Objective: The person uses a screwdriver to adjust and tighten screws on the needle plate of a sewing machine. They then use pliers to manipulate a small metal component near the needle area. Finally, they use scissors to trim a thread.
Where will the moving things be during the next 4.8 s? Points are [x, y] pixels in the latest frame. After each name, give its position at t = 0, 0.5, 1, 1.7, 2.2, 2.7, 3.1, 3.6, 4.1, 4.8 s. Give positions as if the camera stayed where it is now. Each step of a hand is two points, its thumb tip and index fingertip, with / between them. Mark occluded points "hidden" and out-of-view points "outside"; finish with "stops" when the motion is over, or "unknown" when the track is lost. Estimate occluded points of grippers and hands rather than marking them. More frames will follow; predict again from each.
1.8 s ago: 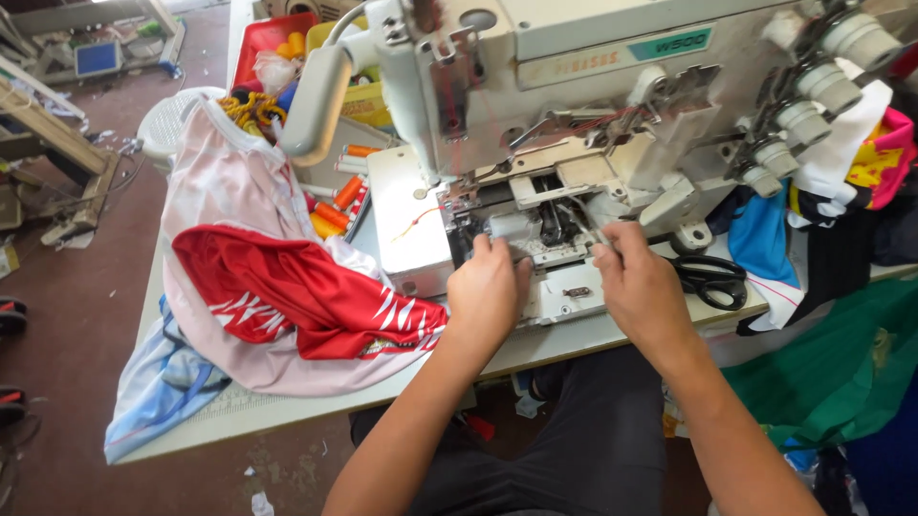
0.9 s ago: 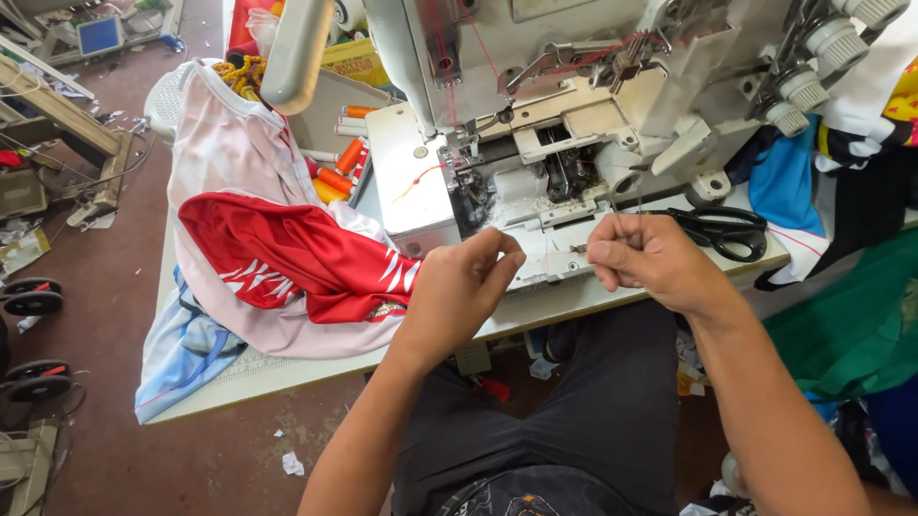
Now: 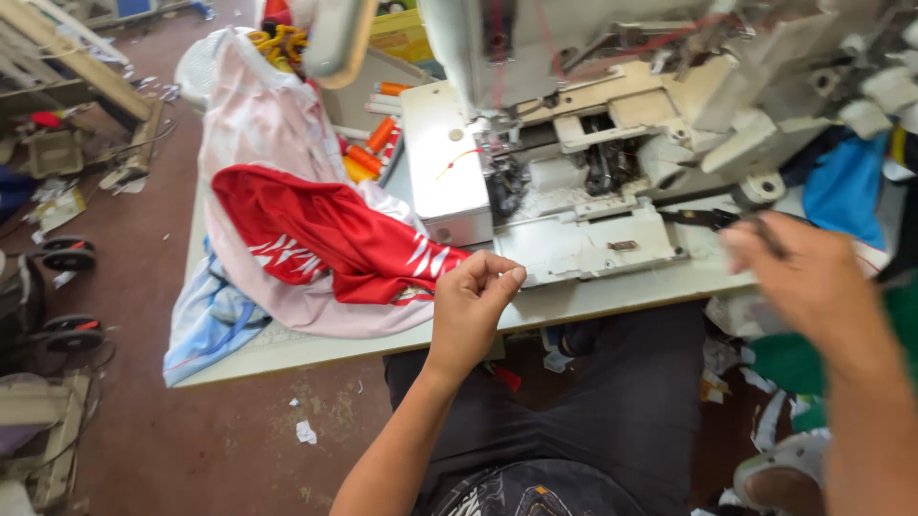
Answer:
black scissors: [732, 222] [749, 225] [780, 294] [559, 414] [629, 401] [780, 242] [751, 221] stops
metal tweezers: [769, 238] [792, 236] [739, 299] [614, 450] [736, 340] [826, 260] [896, 231] [672, 301] [625, 289] [590, 267]
thin red thread: [528, 268] [485, 281] [493, 280] [521, 294] [515, 291] [494, 279] [490, 283] [569, 252] [603, 232] [576, 229]
left hand: [521, 273]/[517, 283] [478, 286]/[476, 297] [477, 285]/[476, 296] [516, 299]/[517, 302] [504, 300]/[508, 305] [486, 291]/[488, 291] [481, 293]/[483, 296] [551, 258]/[552, 256] [576, 230]/[579, 228] [572, 232]/[579, 235]
right hand: [729, 239]/[735, 261] [804, 246]/[783, 214] [813, 348]/[797, 329] [595, 478]/[564, 455] [633, 453]/[630, 416] [829, 278]/[812, 239] [857, 236]/[867, 216] [670, 329]/[671, 284] [627, 317]/[628, 292] [598, 302]/[600, 284]

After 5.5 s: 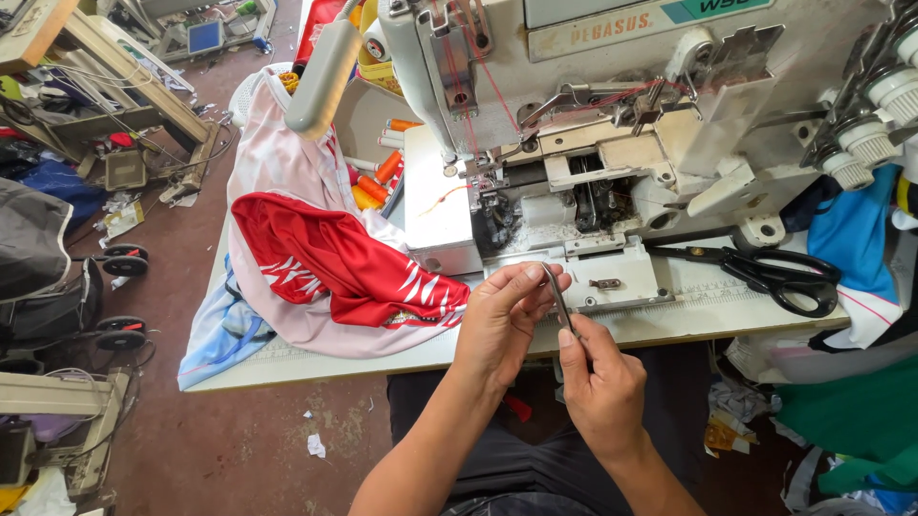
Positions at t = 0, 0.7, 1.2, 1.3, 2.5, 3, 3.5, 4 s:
metal tweezers: [561, 305] [602, 309] [595, 248] [593, 248] [582, 245] stops
thin red thread: [546, 267] [561, 234] [575, 193] [575, 192] hidden hidden hidden hidden
left hand: [538, 270]/[547, 272] [497, 260]/[509, 239] [528, 228]/[533, 216] [541, 235]/[534, 226] [538, 227]/[535, 214] stops
right hand: [567, 338]/[572, 319] [599, 293]/[587, 304] [589, 232]/[584, 245] [586, 232]/[580, 243] [577, 229]/[576, 235] stops

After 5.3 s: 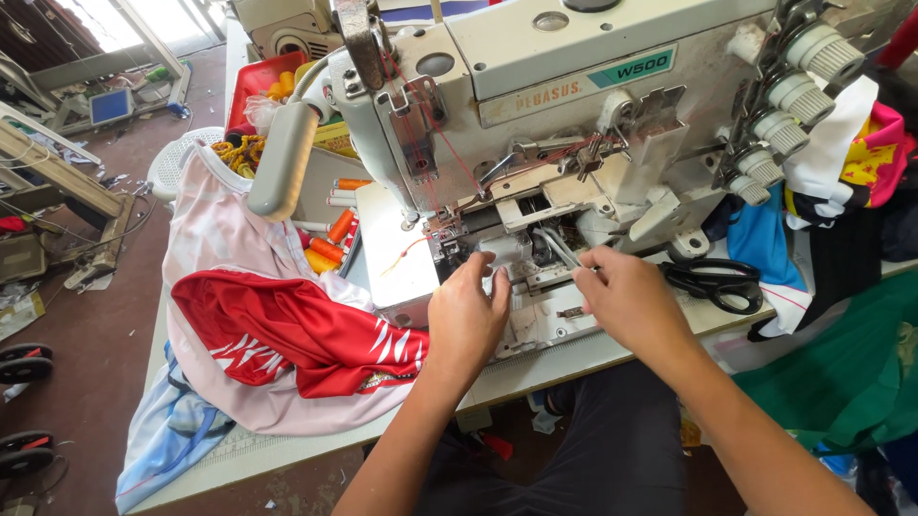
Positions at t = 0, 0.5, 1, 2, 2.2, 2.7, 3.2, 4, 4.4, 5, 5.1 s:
metal tweezers: [568, 255] [564, 232] [558, 226] [587, 360] [584, 371] [625, 378] [637, 314] [660, 305] stops
thin red thread: hidden hidden hidden [540, 318] [535, 326] [534, 320] [531, 319] [535, 308] [559, 292] [554, 272] [550, 275]
left hand: [502, 272]/[497, 258] [504, 274]/[497, 261] [503, 274]/[498, 263] [498, 342]/[494, 335] [514, 367]/[510, 356] [544, 354]/[522, 351] [522, 346]/[520, 354] [531, 311]/[524, 328] [561, 281]/[563, 295] [541, 273]/[540, 284] [542, 270]/[542, 282]
right hand: [577, 275]/[571, 273] [574, 243]/[582, 248] [578, 234]/[581, 237] [622, 365]/[610, 365] [616, 374]/[603, 374] [651, 390]/[637, 370] [664, 319]/[645, 308] [541, 313]/[534, 314] [558, 314]/[555, 309] [569, 274]/[564, 274] [565, 282]/[560, 282]

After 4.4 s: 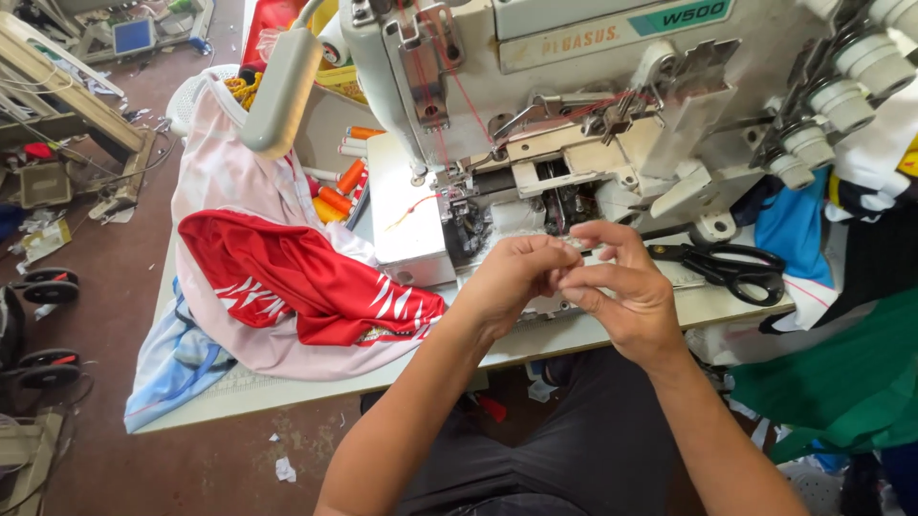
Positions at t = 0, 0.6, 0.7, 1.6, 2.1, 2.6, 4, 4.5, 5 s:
thin red thread: [571, 264] [568, 243] [564, 246] [554, 264] [558, 268] [562, 260] [530, 228] [464, 422] [509, 322]
left hand: [575, 253]/[575, 267] [554, 243]/[553, 254] [556, 240]/[555, 252] [549, 271]/[547, 275] [548, 265]/[556, 261] [556, 242]/[561, 257] [525, 252]/[509, 246] [431, 480]/[408, 492] unknown
right hand: [568, 287]/[564, 282] [584, 247]/[579, 246] [579, 255]/[574, 254] [582, 268]/[576, 232] [573, 280]/[612, 224] [570, 268]/[603, 226] [600, 302]/[598, 272] [747, 305]/[740, 283] [756, 295]/[739, 271]

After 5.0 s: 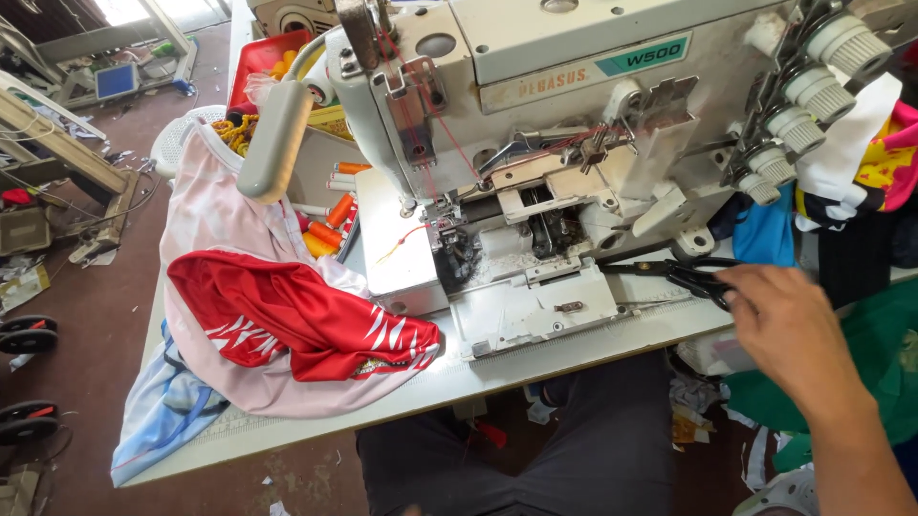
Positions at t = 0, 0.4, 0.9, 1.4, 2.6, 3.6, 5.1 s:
black scissors: [686, 275] [686, 275] [689, 279] [771, 368] [788, 281] [699, 260] [699, 260]
metal tweezers: [653, 302] [653, 302] [653, 302] [653, 302] [653, 302] [678, 298] [539, 278]
thin red thread: [501, 340] [525, 278] [521, 365] [497, 408] [516, 362] [502, 347] [496, 282]
right hand: [736, 299]/[718, 276] [737, 310]/[719, 290] [737, 298]/[712, 267] [835, 499]/[799, 467] [845, 318]/[819, 276] [715, 319]/[702, 303] [519, 266]/[515, 268]

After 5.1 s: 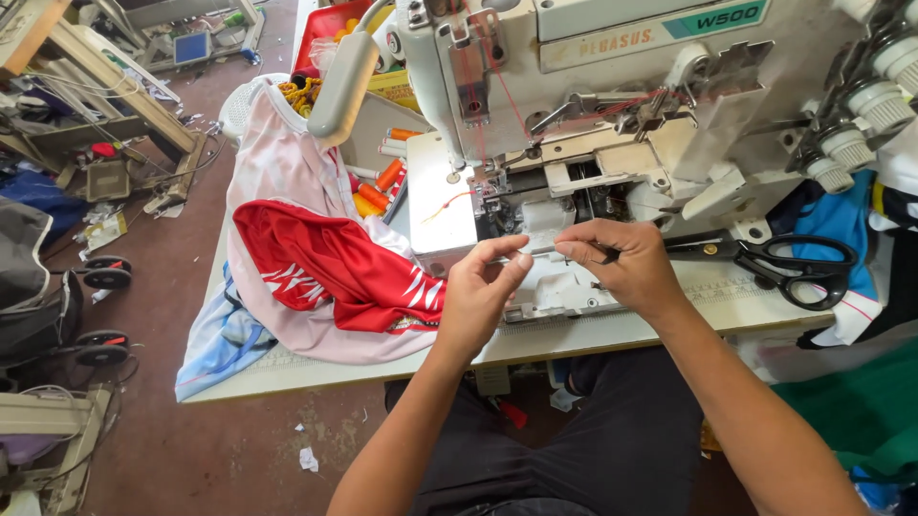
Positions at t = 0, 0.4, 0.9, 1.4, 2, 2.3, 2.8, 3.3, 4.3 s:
metal tweezers: [577, 249] [584, 249] [637, 264] [598, 271] [615, 222] [635, 194] [638, 195] stops
thin red thread: [534, 252] [539, 248] [552, 247] [560, 253] [586, 212] hidden hidden hidden hidden
left hand: [527, 261]/[525, 243] [528, 244]/[535, 250] [539, 241]/[539, 258] [548, 243]/[545, 263] [478, 278]/[484, 259] [446, 305]/[441, 282] [474, 303]/[463, 279] [481, 305]/[466, 281] [482, 306]/[465, 280]
right hand: [558, 238]/[554, 239] [559, 244]/[552, 239] [631, 276]/[622, 237] [613, 279]/[604, 262] [658, 235]/[637, 243] [657, 213]/[645, 202] [659, 222]/[647, 229] [655, 225]/[642, 238] [657, 228]/[639, 236]

